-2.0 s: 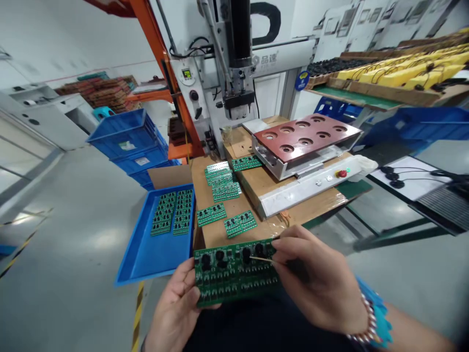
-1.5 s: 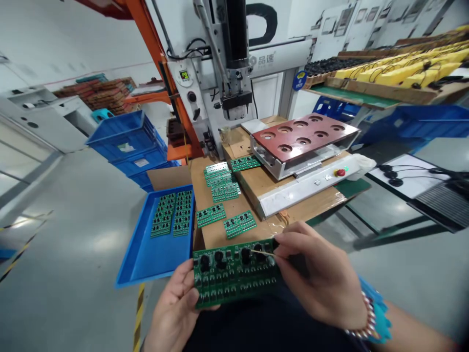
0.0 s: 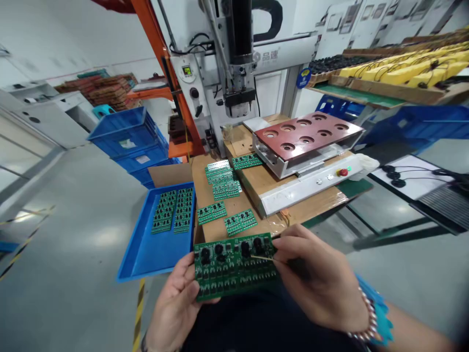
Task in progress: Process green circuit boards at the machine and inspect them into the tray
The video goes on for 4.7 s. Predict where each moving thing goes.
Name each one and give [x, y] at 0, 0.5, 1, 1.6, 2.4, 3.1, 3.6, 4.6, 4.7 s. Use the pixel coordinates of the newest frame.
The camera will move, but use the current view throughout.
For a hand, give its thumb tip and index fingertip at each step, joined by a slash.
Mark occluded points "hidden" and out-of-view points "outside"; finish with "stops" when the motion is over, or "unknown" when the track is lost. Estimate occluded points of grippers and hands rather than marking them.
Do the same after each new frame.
green circuit board: [237, 266] [237, 267] [239, 266] [238, 265] [238, 266] [248, 264] [249, 266] stops
thin wooden stick: [264, 258] [264, 255] [261, 258] [259, 261] [266, 253] [251, 261] stops
left hand: [200, 279]/[196, 252] [200, 282]/[196, 253] [202, 282]/[199, 253] [202, 282]/[197, 252] [199, 285]/[196, 254] [211, 282]/[206, 255] [214, 286]/[209, 256] stops
right hand: [285, 269]/[275, 246] [286, 265]/[275, 246] [281, 267]/[269, 248] [281, 272]/[267, 253] [286, 263]/[277, 244] [275, 269]/[262, 255] stops

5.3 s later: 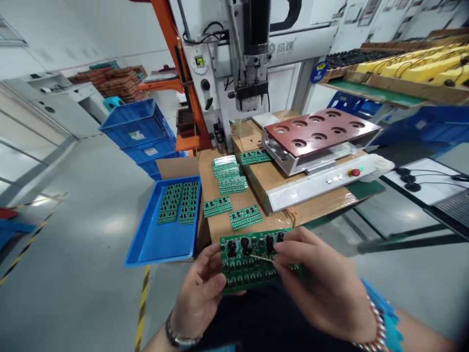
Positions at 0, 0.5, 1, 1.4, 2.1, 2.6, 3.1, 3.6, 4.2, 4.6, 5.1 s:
right hand: [286, 267]/[274, 251] [288, 266]/[278, 249] [285, 268]/[275, 251] [286, 271]/[274, 256] [288, 264]/[278, 246] [287, 262]/[278, 242] [287, 263]/[277, 244] [288, 262]/[278, 244] [288, 264]/[277, 246] [285, 261]/[276, 241] [286, 264]/[274, 244]

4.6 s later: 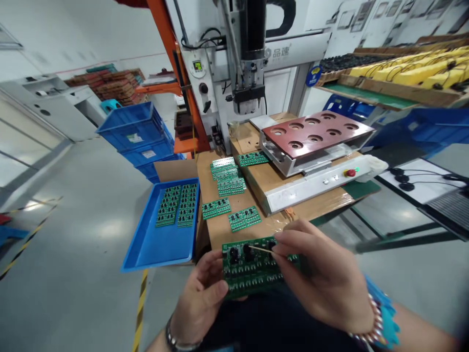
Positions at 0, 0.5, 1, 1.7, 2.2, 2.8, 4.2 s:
thin wooden stick: [262, 248] [262, 252] [258, 254] [263, 249] [251, 259] [245, 256] [246, 263]
right hand: [284, 260]/[275, 240] [284, 263]/[272, 243] [282, 263]/[270, 245] [286, 263]/[275, 243] [276, 264]/[261, 250] [270, 262]/[256, 249] [271, 270]/[255, 256]

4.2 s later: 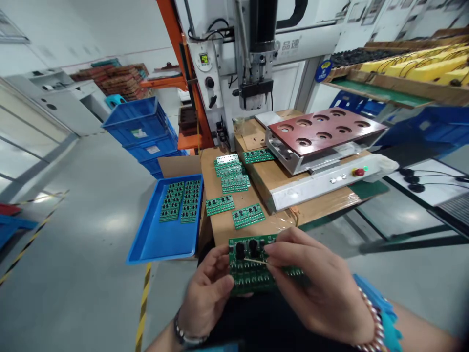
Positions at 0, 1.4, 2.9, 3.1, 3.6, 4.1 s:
thin wooden stick: [256, 261] [258, 257] [257, 251] [255, 250] [249, 260] [252, 257]
right hand: [281, 268]/[266, 255] [283, 266]/[268, 252] [283, 257]/[270, 242] [280, 258]/[267, 241] [273, 268]/[256, 253] [276, 266]/[260, 251]

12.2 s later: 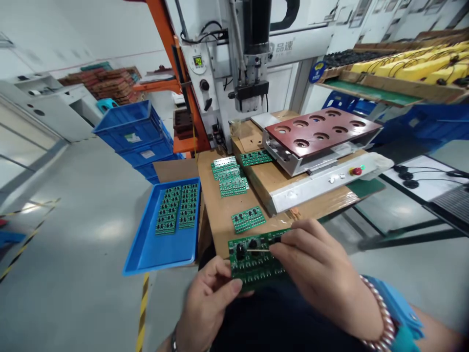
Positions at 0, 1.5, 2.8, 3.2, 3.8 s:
right hand: [283, 254]/[271, 253] [283, 254]/[269, 256] [283, 253]/[268, 255] [282, 252]/[270, 254] [283, 261]/[271, 267]

